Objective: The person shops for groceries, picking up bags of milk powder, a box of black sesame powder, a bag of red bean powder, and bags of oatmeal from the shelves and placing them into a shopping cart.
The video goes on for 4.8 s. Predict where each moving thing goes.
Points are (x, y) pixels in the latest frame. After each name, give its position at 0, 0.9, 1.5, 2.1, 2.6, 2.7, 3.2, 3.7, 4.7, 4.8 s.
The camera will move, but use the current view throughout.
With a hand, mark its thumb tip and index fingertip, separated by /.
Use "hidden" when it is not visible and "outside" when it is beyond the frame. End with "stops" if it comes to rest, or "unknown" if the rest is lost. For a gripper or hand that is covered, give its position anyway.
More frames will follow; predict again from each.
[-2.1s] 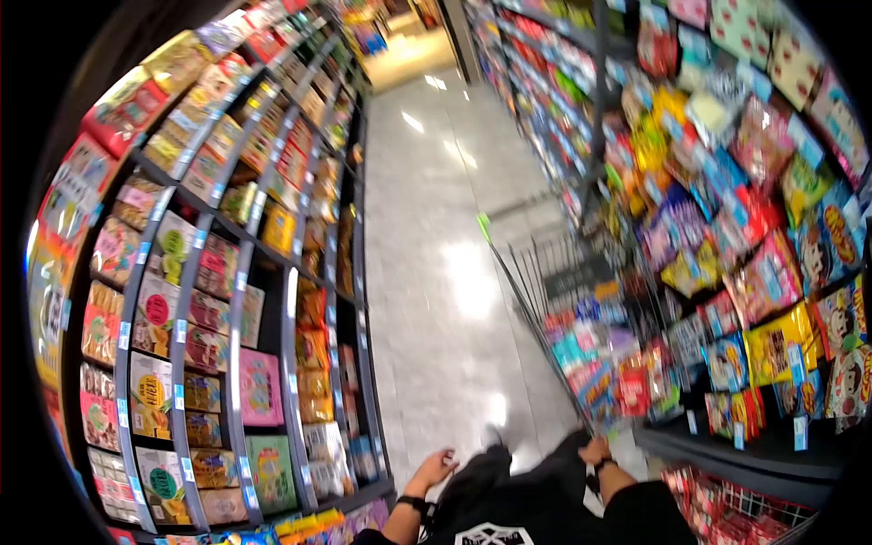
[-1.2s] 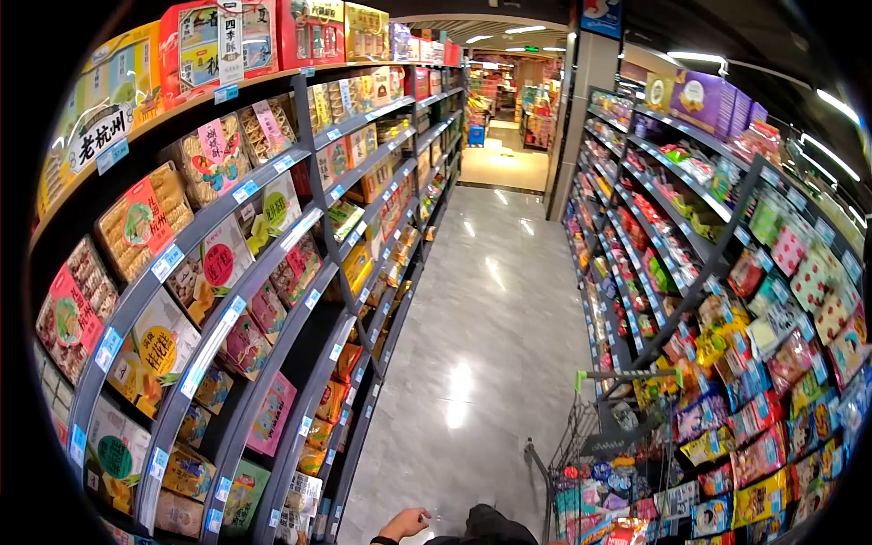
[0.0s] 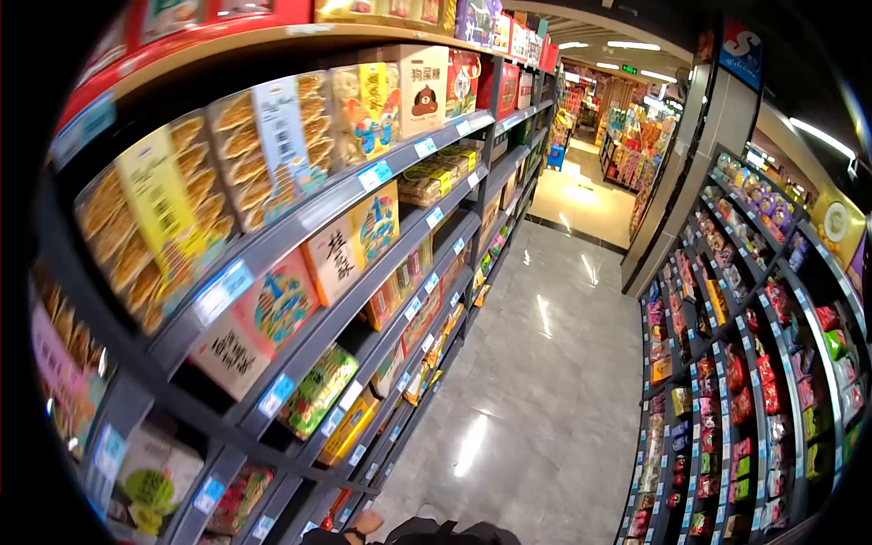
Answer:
left hand: (385, 519)/(380, 521) (483, 342)/(480, 344) (506, 258)/(504, 261) (532, 224)/(527, 224) (537, 205)/(536, 207) (539, 202)/(537, 203) (555, 179)/(554, 180) (552, 175)/(551, 176) (568, 151)/(567, 152) (569, 147)/(568, 148)
right hand: (534, 542)/(535, 539) (586, 287)/(586, 286) (576, 347)/(577, 351) (586, 216)/(585, 217) (599, 242)/(596, 245) (593, 247)/(596, 250) (599, 209)/(599, 211) (589, 170)/(589, 172) (599, 168)/(598, 169) (593, 160)/(593, 161)

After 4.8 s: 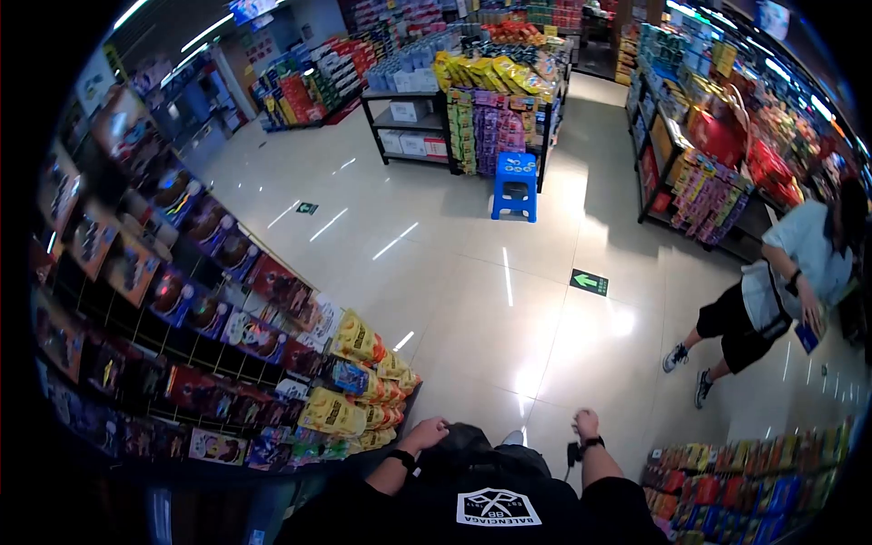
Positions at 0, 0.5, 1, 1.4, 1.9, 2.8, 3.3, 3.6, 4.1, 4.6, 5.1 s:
wire shopping cart with green corners: hidden (217, 264) (217, 264) (217, 264) (217, 264) (217, 264) (206, 262) (200, 271) (186, 286) (178, 294) (173, 302)
left hand: (448, 429)/(447, 421) (450, 288)/(449, 284) (396, 281)/(392, 284) (375, 254)/(374, 261) (318, 253)/(319, 258) (253, 215)/(251, 222) (229, 228)/(227, 233) (220, 244)/(218, 247) (204, 256)/(204, 260) (194, 263)/(194, 269) (171, 288)/(173, 287)
right hand: (579, 409)/(577, 407) (552, 336)/(550, 339) (497, 216)/(498, 219) (399, 169)/(398, 171) (367, 183)/(368, 186) (259, 198)/(252, 200) (225, 225)/(224, 226) (217, 229)/(218, 230) (200, 245)/(198, 246) (190, 256)/(189, 262) (189, 266)/(190, 266)

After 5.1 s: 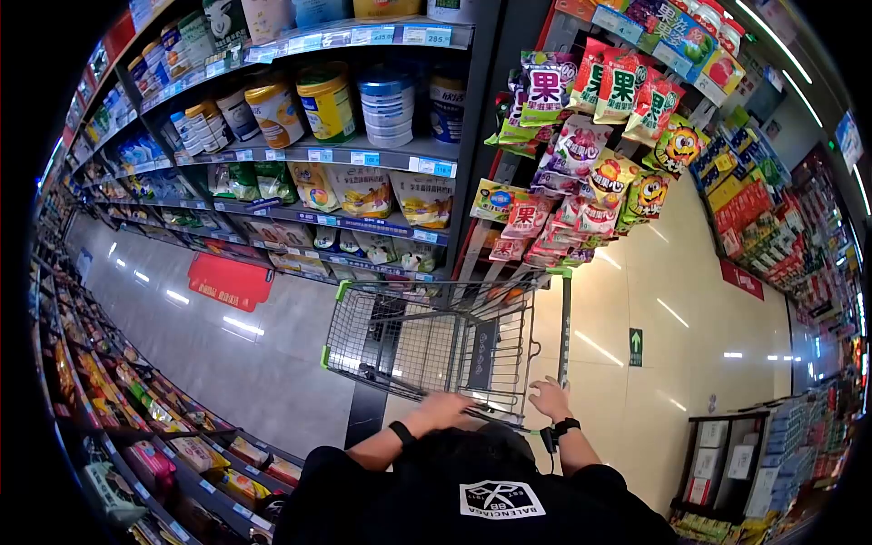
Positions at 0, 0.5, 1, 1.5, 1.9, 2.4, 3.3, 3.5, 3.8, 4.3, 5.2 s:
wire shopping cart with green corners: (436, 347) (441, 354) (448, 350) (447, 346) (444, 343) (438, 347) (433, 320) stops
silver and gold milk powder bag: (424, 199) (424, 199) (424, 199) (424, 199) (424, 199) (424, 199) (424, 199) (424, 199) (421, 204) (388, 250) (445, 329)
left hand: (466, 415)/(469, 402) (408, 416)/(403, 399) (427, 425)/(422, 409) (411, 426)/(404, 410) (398, 401)/(397, 387) (352, 359)/(354, 347) (394, 195)/(384, 181) (406, 179)/(396, 174) (397, 194)/(401, 191) (380, 224)/(379, 223) (356, 346)/(356, 330)
right hand: (531, 393)/(531, 383) (532, 414)/(536, 406) (547, 394)/(549, 386) (544, 393)/(545, 386) (536, 403)/(534, 405) (502, 409)/(521, 405) (491, 393)/(501, 388) (499, 399)/(508, 394) (505, 402)/(516, 396) (478, 349)/(488, 338) (447, 317)/(451, 319)

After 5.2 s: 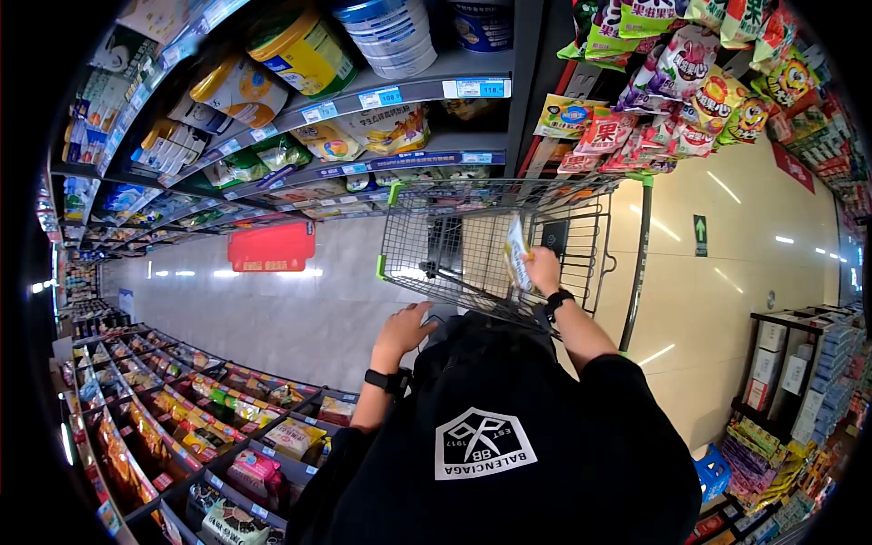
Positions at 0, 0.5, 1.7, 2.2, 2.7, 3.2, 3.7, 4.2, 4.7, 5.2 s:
silver and gold milk powder bag: (518, 253) (526, 224) stops
silver and gold milk powder bag: (391, 129) (391, 129) (403, 130) (436, 267) (464, 256) (513, 260) (512, 269) stops
yellow cartoon milk powder bag: (328, 140) (328, 140) (328, 140) (328, 140) (328, 140) (328, 140) (328, 140) (334, 145) (343, 188) (409, 274)
left hand: (435, 320)/(430, 300) (426, 339)/(417, 323) (361, 125)/(361, 120) (402, 236)/(406, 233) (413, 243)/(414, 222) (383, 281)/(382, 266) (330, 175)/(324, 170) (311, 122)/(309, 113) (310, 197)/(313, 190) (377, 264)/(383, 251)
right hand: (524, 252)/(529, 252) (509, 263)/(509, 261) (490, 323)/(497, 317) (433, 264)/(447, 239) (466, 270)/(469, 274) (507, 264)/(505, 261) (506, 282)/(506, 279) (497, 302)/(498, 297) (401, 263)/(419, 239) (401, 269)/(415, 264)

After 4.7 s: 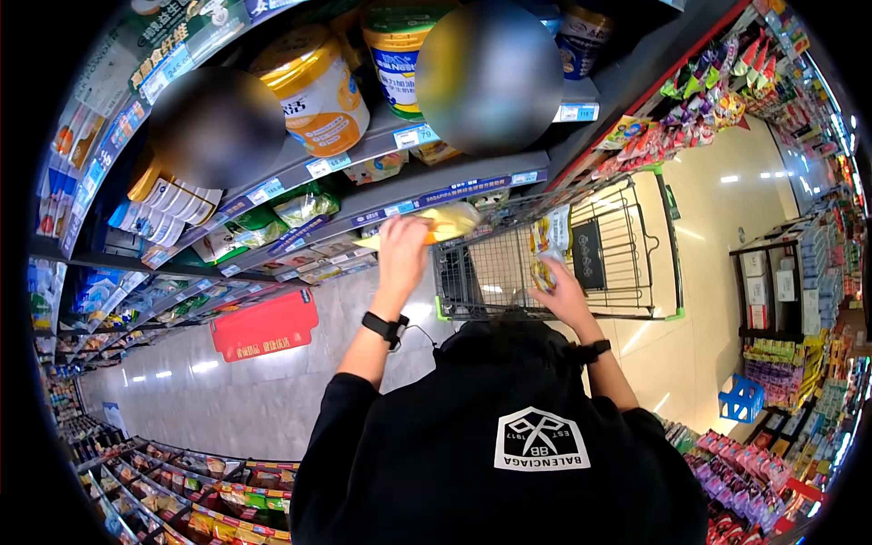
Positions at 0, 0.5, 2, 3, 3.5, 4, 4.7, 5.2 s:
yellow cartoon milk powder bag: (439, 223) (509, 301) (512, 251) (489, 270) (488, 280) (495, 275) (532, 256) (524, 245)
left hand: (422, 235)/(429, 226) (503, 295)/(507, 280) (458, 375)/(449, 369) (440, 302)/(438, 306) (437, 315)/(436, 318) (439, 317)/(437, 319) (440, 318)/(436, 317) (464, 382)/(445, 372)
right hand: (534, 285)/(545, 258) (521, 294)/(527, 286) (526, 295)/(525, 291) (470, 292)/(460, 287) (472, 302)/(465, 298) (483, 294)/(480, 293) (545, 256)/(548, 251) (541, 248)/(545, 246)

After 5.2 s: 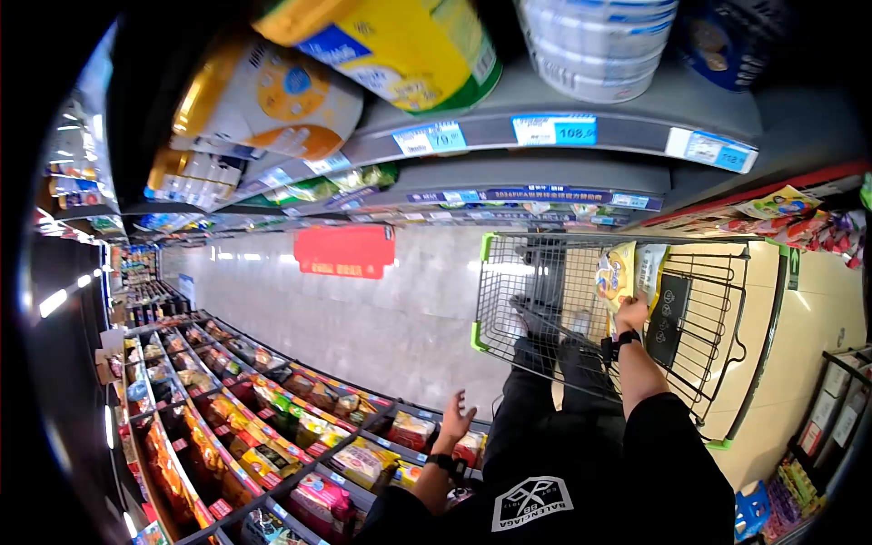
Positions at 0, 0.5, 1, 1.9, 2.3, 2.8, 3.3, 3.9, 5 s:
yellow cartoon milk powder bag: (438, 145) (438, 145) (438, 145) (438, 145) (438, 145) (430, 143) (388, 182) (425, 348) (601, 318)
left hand: (475, 406)/(462, 387) (440, 345)/(432, 324) (370, 163)/(369, 152) (395, 123)/(397, 108) (388, 118)/(389, 105) (377, 129)/(378, 112) (364, 199)/(361, 197) (384, 321)/(388, 319) (473, 408)/(476, 396)
right hand: (629, 292)/(634, 291) (614, 356)/(615, 354) (562, 438)/(573, 431) (518, 478)/(523, 475) (511, 480)/(517, 476) (515, 484)/(523, 480) (533, 467)/(545, 462) (548, 428)/(580, 408) (611, 348)/(607, 352)

